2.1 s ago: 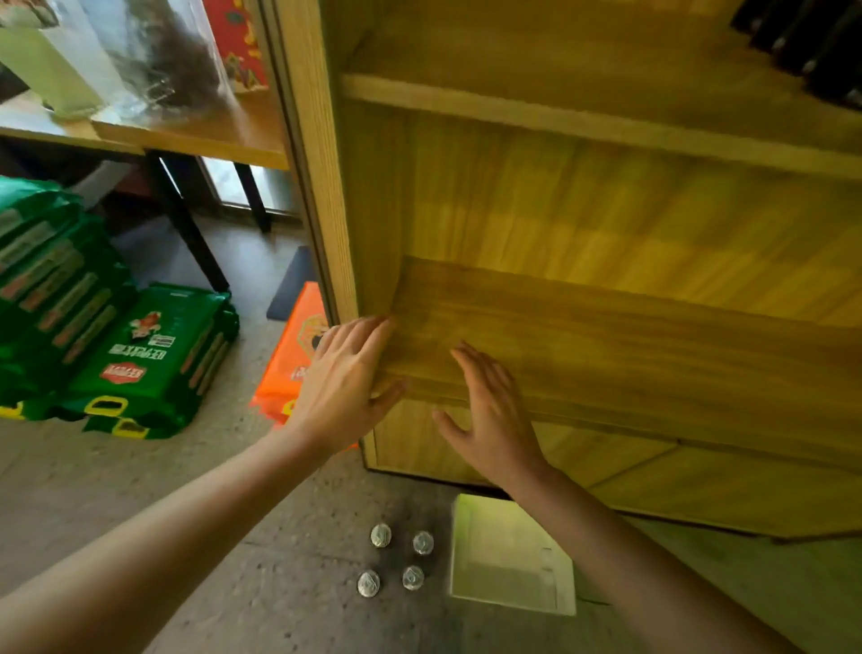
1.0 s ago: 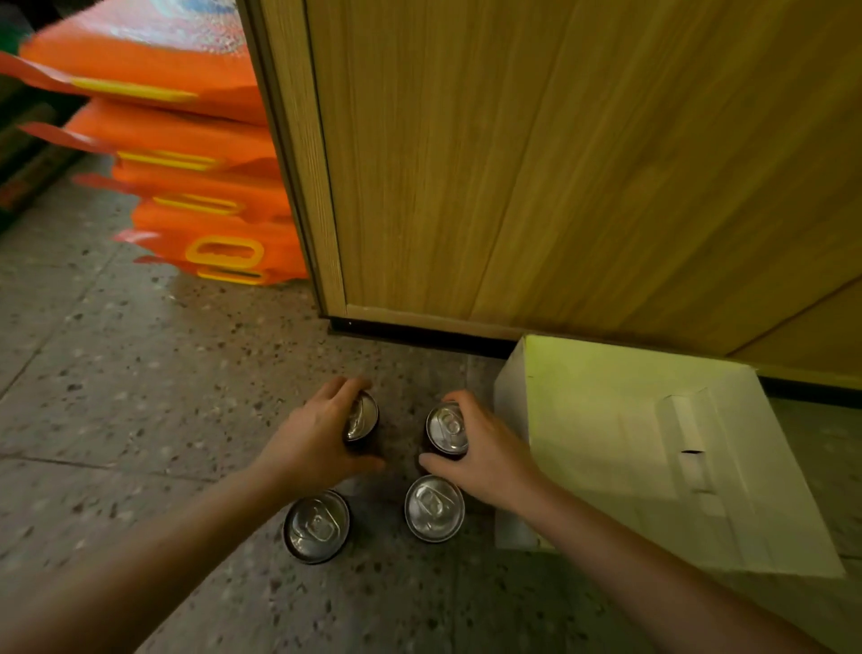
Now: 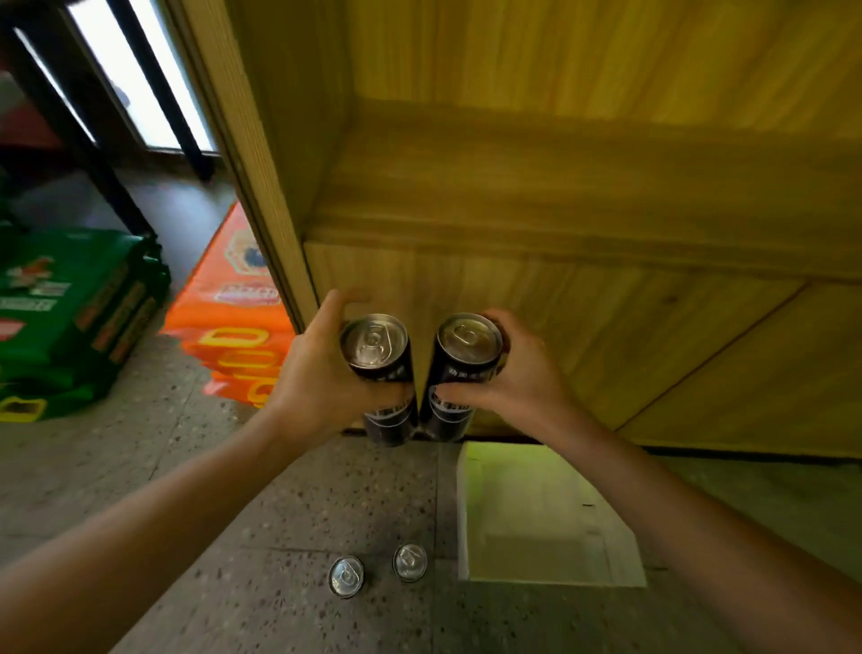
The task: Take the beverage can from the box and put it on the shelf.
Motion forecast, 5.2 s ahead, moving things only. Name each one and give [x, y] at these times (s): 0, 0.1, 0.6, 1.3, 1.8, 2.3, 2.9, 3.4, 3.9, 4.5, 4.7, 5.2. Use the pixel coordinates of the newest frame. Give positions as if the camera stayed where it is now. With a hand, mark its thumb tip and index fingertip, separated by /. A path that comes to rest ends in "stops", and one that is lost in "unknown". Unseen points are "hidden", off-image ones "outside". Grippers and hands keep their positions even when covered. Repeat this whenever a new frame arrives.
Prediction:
black Pepsi can: [382, 382] [403, 211] hidden hidden hidden hidden hidden outside outside hidden hidden hidden
black Pepsi can: [459, 378] [526, 254] hidden hidden hidden hidden hidden outside outside hidden hidden hidden
left hand: [411, 386]/[380, 295] [426, 303]/[393, 182] unknown
right hand: [443, 384]/[470, 311] [486, 289]/[528, 188] unknown

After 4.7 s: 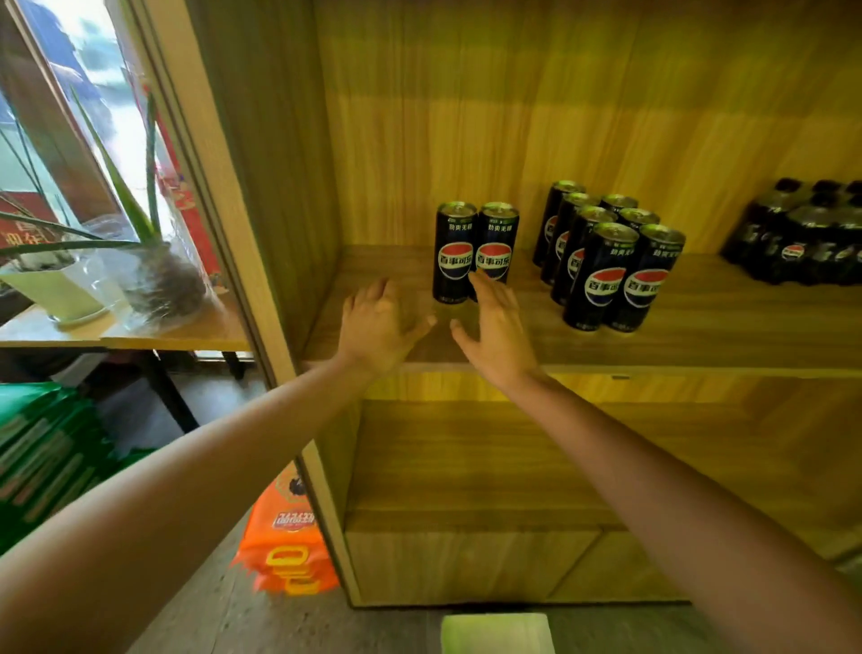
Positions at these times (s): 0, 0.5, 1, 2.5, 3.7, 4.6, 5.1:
black Pepsi can: hidden outside outside outside [290, 472] [491, 249] [482, 248]
black Pepsi can: hidden outside outside outside [288, 625] [555, 226] [538, 227]
left hand: [433, 314]/[401, 278] [342, 486]/[319, 394] [361, 627]/[341, 568] outside [438, 384]/[404, 268] [492, 272]/[469, 225] [495, 268]/[450, 225]
right hand: [450, 318]/[473, 269] [366, 483]/[405, 404] [386, 620]/[405, 562] outside [438, 384]/[485, 301] [493, 274]/[509, 229] [487, 281]/[520, 232]

